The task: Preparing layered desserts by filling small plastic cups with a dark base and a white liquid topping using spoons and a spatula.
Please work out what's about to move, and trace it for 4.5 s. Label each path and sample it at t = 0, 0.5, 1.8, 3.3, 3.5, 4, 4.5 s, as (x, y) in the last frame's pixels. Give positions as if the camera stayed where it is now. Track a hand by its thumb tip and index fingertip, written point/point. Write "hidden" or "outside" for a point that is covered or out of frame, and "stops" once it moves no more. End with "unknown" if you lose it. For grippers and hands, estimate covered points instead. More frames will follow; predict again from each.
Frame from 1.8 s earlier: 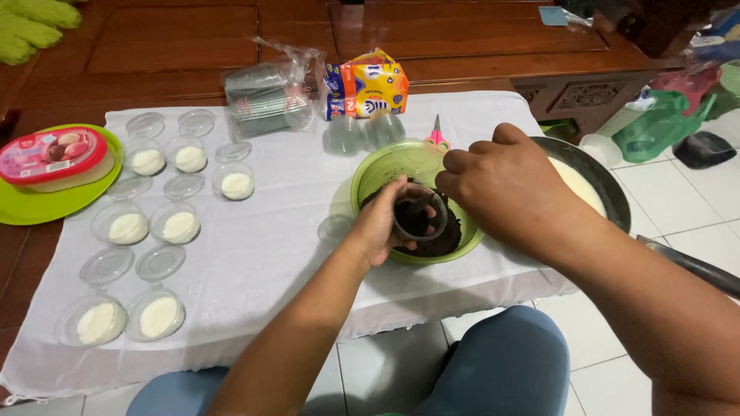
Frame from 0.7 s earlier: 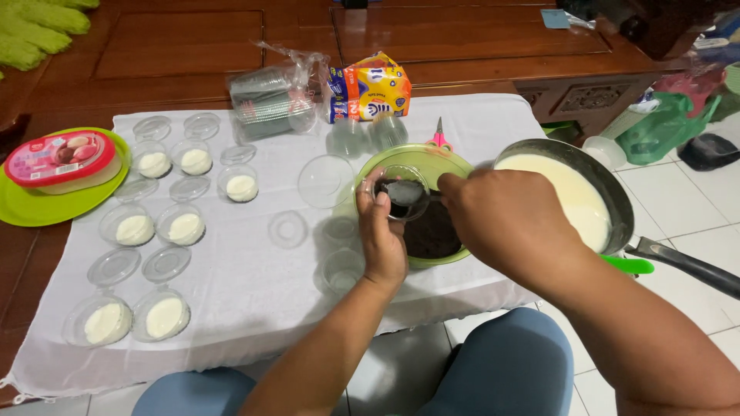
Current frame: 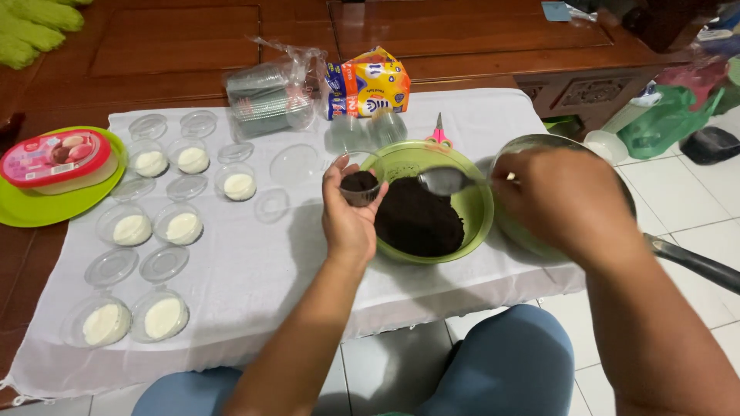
clear plastic cup with hinged lid: (360, 185) (385, 189) (481, 179) (476, 179) (485, 178) stops
metal spoon: (457, 180) hidden (504, 238) stops
green plastic ladle: (631, 263) (631, 263) (561, 180) (591, 180) (612, 180) (619, 198) (610, 203)
left hand: (330, 173)/(345, 158) (356, 162)/(385, 161) (469, 142)/(489, 157) (463, 139)/(485, 157) (473, 137)/(494, 156) stops
right hand: (496, 184)/(504, 181) (469, 241)/(464, 237) (562, 187)/(564, 188) (603, 191)/(596, 200) (628, 193)/(616, 200) (634, 205)/(625, 217) (626, 209)/(620, 219)

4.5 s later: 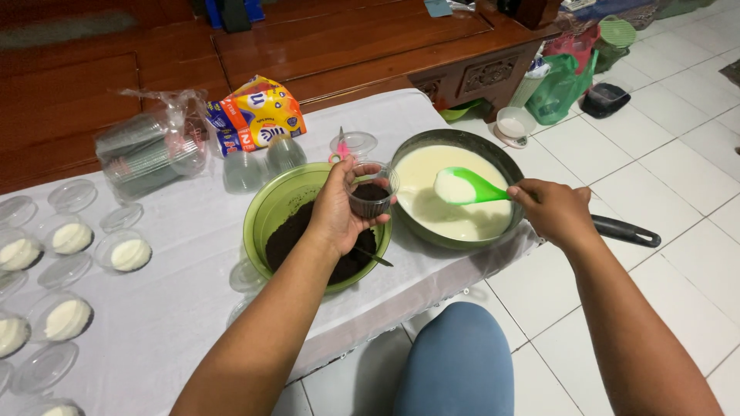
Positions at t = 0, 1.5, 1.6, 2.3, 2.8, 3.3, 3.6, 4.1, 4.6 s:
clear plastic cup with hinged lid: (371, 194) (370, 194) (370, 194) (369, 195) (388, 187) (416, 180) (410, 180) (398, 183) (402, 183)
green plastic ladle: (483, 191) (481, 188) (481, 190) (480, 191) (503, 157) (463, 134) (451, 143) (450, 154) (449, 154)
left hand: (348, 156)/(376, 169) (347, 158)/(375, 170) (347, 156)/(376, 170) (345, 157)/(374, 170) (362, 150)/(394, 164) (387, 145)/(418, 153) (382, 144)/(413, 151) (373, 148)/(403, 159) (372, 154)/(399, 161)
right hand: (508, 188)/(510, 197) (510, 192)/(511, 199) (506, 192)/(508, 198) (509, 192)/(509, 204) (533, 160)/(535, 169) (500, 140)/(508, 137) (492, 150)/(500, 148) (488, 162)/(500, 163) (486, 164)/(497, 168)

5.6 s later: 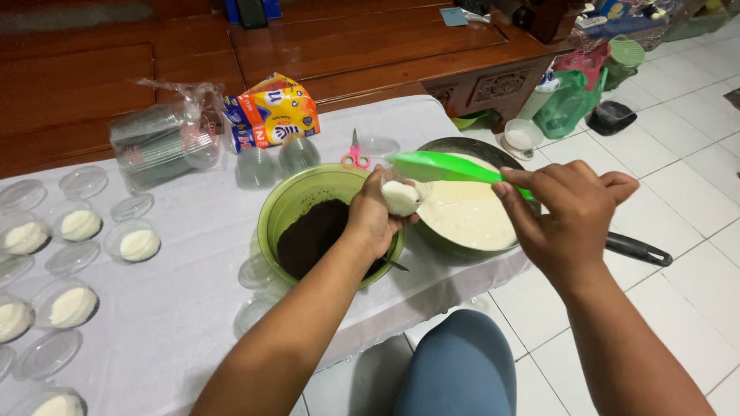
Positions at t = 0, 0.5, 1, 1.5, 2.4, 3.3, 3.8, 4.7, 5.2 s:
clear plastic cup with hinged lid: (402, 196) (404, 195) (416, 197) (396, 197) (315, 233) (167, 321) (169, 315) (150, 317) (145, 324)
green plastic ladle: (462, 169) (462, 170) (483, 157) (511, 219) (490, 237) stops
clear plastic cup with hinged lid: (254, 317) (254, 317) (254, 317) (254, 317) hidden hidden hidden hidden (240, 328)
left hand: (378, 166)/(403, 172) (377, 169)/(402, 176) (386, 174)/(415, 180) (370, 170)/(404, 175) (280, 209)/(313, 214) (94, 318)/(110, 322) (112, 316)/(120, 326) (127, 315)/(110, 311) (225, 314)/(226, 305)
right hand: (496, 184)/(507, 185) (493, 184)/(501, 185) (518, 180)/(516, 180) (538, 232)/(540, 235) (326, 224)/(325, 219) (164, 308)/(167, 307) (157, 312)/(162, 309) (242, 348)/(246, 326) (263, 340)/(268, 333)

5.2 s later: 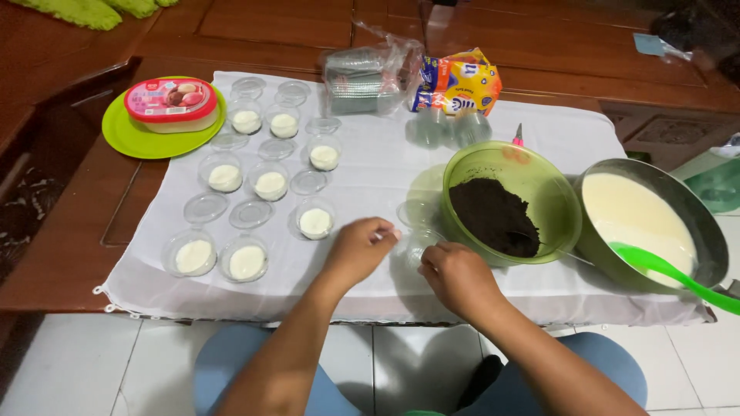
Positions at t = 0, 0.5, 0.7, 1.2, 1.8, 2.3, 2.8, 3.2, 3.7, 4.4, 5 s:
clear plastic cup with hinged lid: (423, 250) (418, 243) (414, 244) (404, 219) (382, 201) (368, 187) (354, 183) stops
clear plastic cup with hinged lid: (324, 155) (324, 155) (324, 155) (324, 155) (324, 155) (324, 155) (324, 155) (324, 155) (324, 155) (326, 154) (326, 126)
plastic bag of stacked clear cups: (367, 80) (367, 80) (367, 80) (367, 80) (367, 80) (365, 73) (364, 67) (366, 51) stops
left hand: (398, 235)/(392, 230) (408, 236)/(407, 237) (405, 236)/(405, 232) (363, 194)/(390, 194) (370, 190)/(375, 182) (360, 185)/(364, 178) (345, 183)/(351, 177) stops
right hand: (424, 270)/(429, 267) (415, 260)/(430, 256) (418, 248)/(431, 246) (412, 232)/(428, 232) (401, 127)/(409, 116) (387, 102)/(380, 83) (385, 87)/(378, 72) (375, 67)/(377, 57) (378, 60)/(380, 49) (335, 108)/(331, 109) (341, 82)/(340, 82)

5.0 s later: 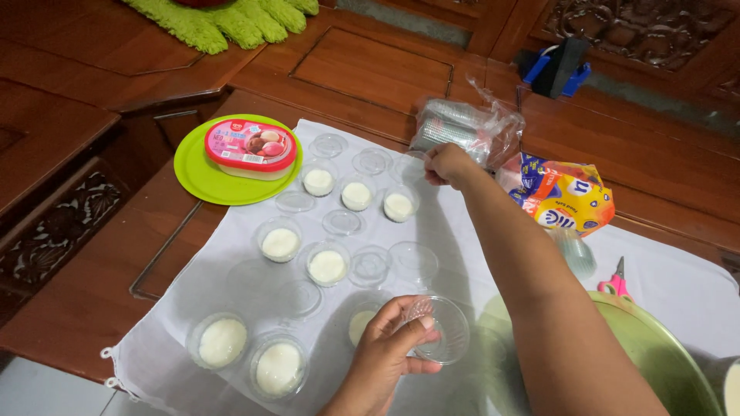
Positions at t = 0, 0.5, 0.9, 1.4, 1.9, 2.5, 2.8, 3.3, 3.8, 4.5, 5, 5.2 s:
clear plastic cup with hinged lid: (361, 327) (361, 327) (366, 330) (373, 334) (384, 296) (385, 288) stops
clear plastic cup with hinged lid: (435, 330) (437, 331) (416, 315) (380, 287) (380, 289) (379, 288) (382, 287) (460, 352) (546, 382) (559, 393) (545, 382) (550, 383)
left hand: (424, 320)/(426, 302) (424, 321)/(426, 302) (402, 309)/(406, 289) (365, 284)/(367, 266) (366, 285)/(367, 266) (364, 284)/(366, 265) (369, 285)/(370, 265) (447, 339)/(457, 319) (539, 365)/(540, 342) (550, 370)/(558, 356) (535, 358)/(548, 343) (540, 358)/(554, 345)
right hand: (425, 162)/(424, 162) (426, 166)/(423, 166) (426, 168)/(433, 174) (395, 265)/(388, 261) (416, 243)/(413, 240) (418, 236)/(417, 234) (426, 241)/(428, 241) (624, 389)/(622, 376) outside (642, 415)/(648, 411) outside outside

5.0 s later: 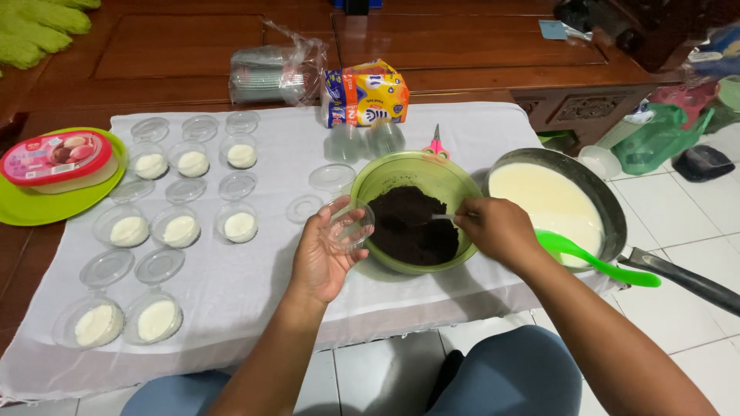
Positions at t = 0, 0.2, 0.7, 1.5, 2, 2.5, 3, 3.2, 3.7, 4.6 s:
metal spoon: (437, 217) (441, 221) (458, 204) (438, 172) (439, 210) (434, 203) (427, 210) (425, 203) (419, 195) (443, 169)
clear plastic cup with hinged lid: (347, 226) (349, 225) (356, 217) (417, 194) (422, 211) (417, 208) (415, 220) (414, 221) (410, 215) (389, 202)
left hand: (324, 211)/(347, 200) (327, 210)/(349, 199) (333, 198)/(349, 187) (389, 169)/(418, 170) (396, 180)/(424, 182) (384, 187)/(412, 181) (391, 185)/(421, 197) (390, 187)/(421, 197) (386, 184)/(414, 192) (359, 174)/(392, 176)
right hand: (456, 220)/(461, 219) (462, 223)/(466, 221) (483, 209)/(485, 206) (488, 181)/(485, 180) (480, 200)/(488, 200) (475, 200)/(487, 201) (477, 202)/(470, 200) (475, 193)/(467, 189) (465, 195)/(461, 193) (499, 167)/(505, 170)

